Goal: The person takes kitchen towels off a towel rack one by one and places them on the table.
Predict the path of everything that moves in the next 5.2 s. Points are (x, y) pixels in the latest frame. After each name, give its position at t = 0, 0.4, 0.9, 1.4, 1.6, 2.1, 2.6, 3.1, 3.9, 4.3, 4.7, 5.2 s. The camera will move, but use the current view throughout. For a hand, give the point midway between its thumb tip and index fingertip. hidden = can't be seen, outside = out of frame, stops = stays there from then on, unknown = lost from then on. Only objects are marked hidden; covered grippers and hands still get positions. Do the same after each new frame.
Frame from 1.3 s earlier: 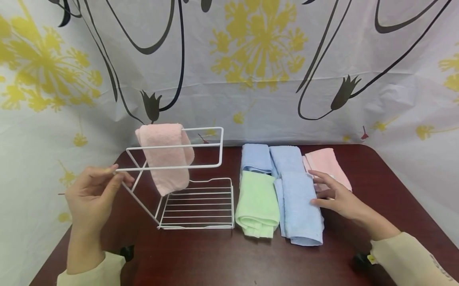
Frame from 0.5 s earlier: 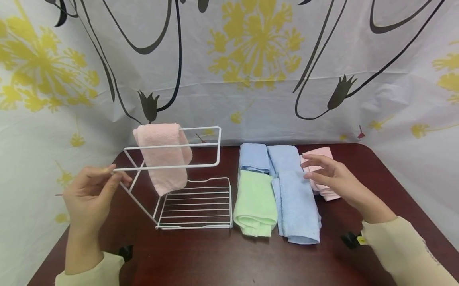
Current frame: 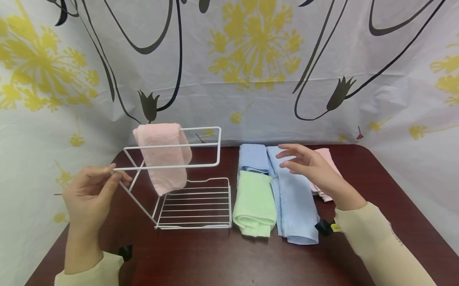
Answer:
folded pink towel: (164, 156) (164, 156) (164, 156) (164, 156) (164, 156) (164, 156) (164, 156) (165, 158) (174, 155) (176, 153) (180, 151) (187, 148)
right hand: (285, 155) (267, 140) (241, 122) (211, 114) (197, 115) (176, 120) (169, 125) (167, 133) (175, 128) (176, 125) (185, 120) (197, 118)

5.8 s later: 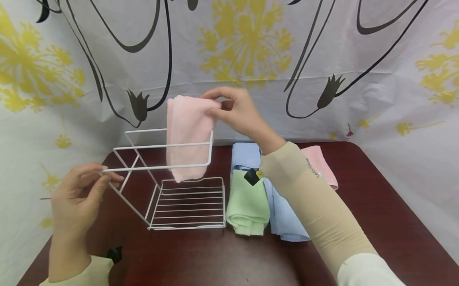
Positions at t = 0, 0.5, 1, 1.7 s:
folded pink towel: (190, 136) (197, 123) (211, 112) (240, 105)
right hand: (208, 105) (226, 98) (245, 94) (273, 94)

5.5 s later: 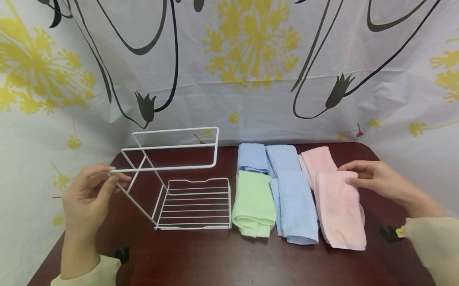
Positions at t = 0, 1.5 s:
right hand: (346, 177) (337, 180)

